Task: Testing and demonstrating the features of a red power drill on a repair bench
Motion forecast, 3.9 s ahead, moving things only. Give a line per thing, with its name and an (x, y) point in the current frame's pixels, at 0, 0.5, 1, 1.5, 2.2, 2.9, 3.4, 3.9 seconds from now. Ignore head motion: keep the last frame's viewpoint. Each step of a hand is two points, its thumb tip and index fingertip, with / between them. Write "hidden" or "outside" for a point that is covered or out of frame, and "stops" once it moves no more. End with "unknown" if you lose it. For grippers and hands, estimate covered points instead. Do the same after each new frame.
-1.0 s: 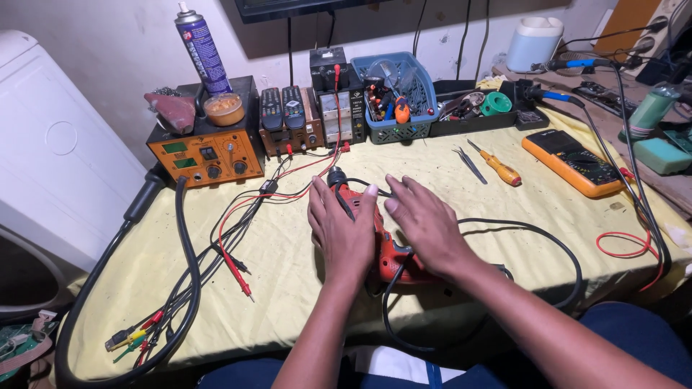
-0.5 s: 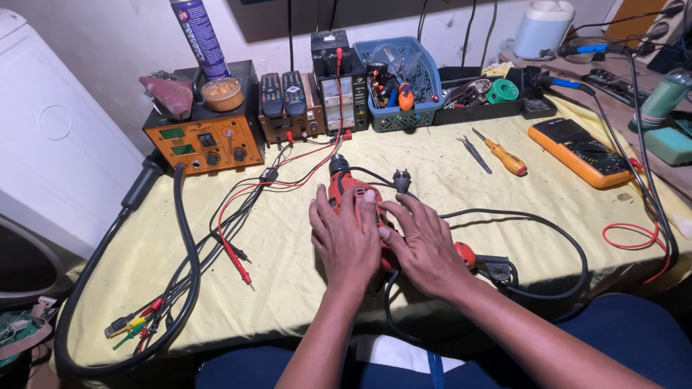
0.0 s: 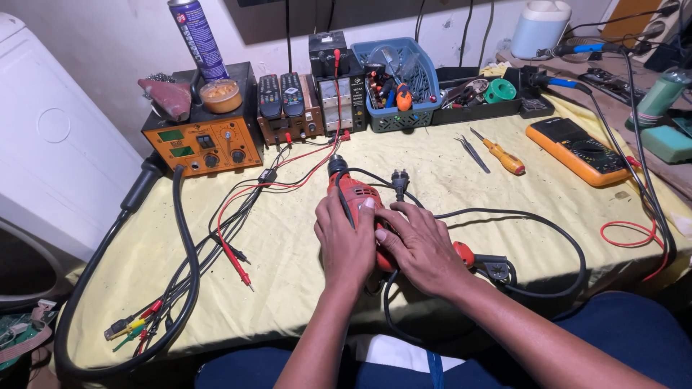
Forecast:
left hand: (368, 203)/(340, 189) (378, 233)/(341, 221) (367, 271)/(347, 240) (364, 275)/(344, 246) (365, 276)/(344, 245) (363, 274)/(345, 249) (362, 272)/(351, 253) (361, 274)/(352, 256)
right hand: (377, 232)/(374, 215) (374, 237)/(373, 212) (426, 274)/(417, 236) (424, 277)/(418, 238) (425, 276)/(419, 237) (427, 281)/(420, 236) (483, 297)/(496, 294) (499, 318)/(515, 321)

